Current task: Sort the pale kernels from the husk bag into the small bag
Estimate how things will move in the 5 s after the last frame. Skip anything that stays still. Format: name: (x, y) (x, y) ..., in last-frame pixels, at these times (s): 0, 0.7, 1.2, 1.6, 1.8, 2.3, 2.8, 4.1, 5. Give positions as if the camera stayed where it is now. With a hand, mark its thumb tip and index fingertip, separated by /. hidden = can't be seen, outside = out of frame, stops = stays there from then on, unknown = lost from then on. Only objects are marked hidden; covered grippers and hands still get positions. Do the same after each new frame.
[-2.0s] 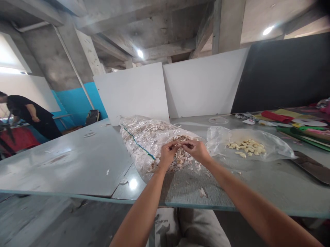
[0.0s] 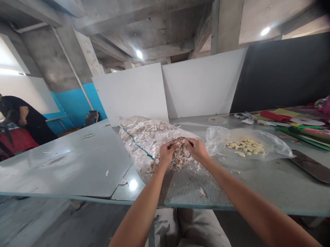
pale garlic clove: (176, 145) (187, 147) (229, 145) hidden hidden hidden hidden hidden hidden
right hand: (186, 143)/(185, 147) (185, 147)/(188, 151) (229, 146)/(230, 146) (177, 148)/(172, 147) (179, 151)/(175, 151) (179, 146)/(180, 150) (181, 149)/(179, 152) (179, 144)/(178, 148) (178, 146)/(176, 146)

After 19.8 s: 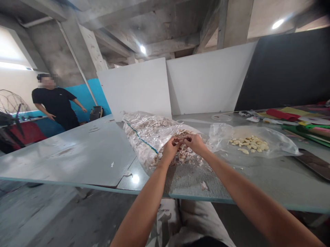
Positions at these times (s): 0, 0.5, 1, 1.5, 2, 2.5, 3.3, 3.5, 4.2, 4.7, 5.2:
pale garlic clove: (182, 140) (180, 141) (180, 141) (179, 141) (219, 151) hidden hidden hidden hidden hidden hidden
left hand: (183, 141)/(180, 140) (182, 141)/(179, 139) (181, 142)/(180, 140) (181, 142)/(181, 139) (180, 140)/(179, 148) (177, 139)/(178, 146) (174, 138)/(176, 142) (176, 138)/(179, 141) (180, 140)/(182, 142) (179, 138)/(180, 141) (179, 139)/(180, 140)
right hand: (186, 141)/(182, 141) (187, 137)/(186, 141) (189, 138)/(188, 144) (181, 140)/(184, 146) (217, 153)/(217, 154) (215, 145)/(211, 147) (180, 161)/(180, 160) (180, 146)/(182, 149) (181, 144)/(182, 146) (181, 141)/(181, 148) (187, 139)/(184, 139)

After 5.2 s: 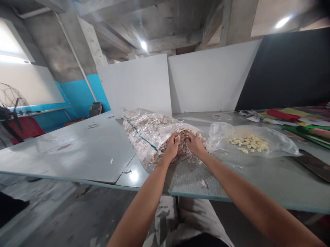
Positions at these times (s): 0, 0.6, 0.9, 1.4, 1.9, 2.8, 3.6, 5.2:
garlic clove in papery husk: (178, 137) (179, 141) (181, 140) (179, 139) (181, 139) (177, 142) (176, 143) (176, 140)
left hand: (179, 137)/(180, 138) (184, 144)/(181, 138) (184, 143)/(183, 137) (184, 141)/(181, 137) (183, 142)/(182, 137) (180, 143)/(180, 143) (181, 145)/(180, 144) (183, 141)/(183, 137)
right hand: (187, 137)/(184, 137) (181, 141)/(182, 142) (184, 137)/(184, 141) (188, 133)/(187, 139) (183, 137)/(185, 144) (186, 137)/(187, 142) (185, 137)/(184, 137) (190, 136)/(189, 136)

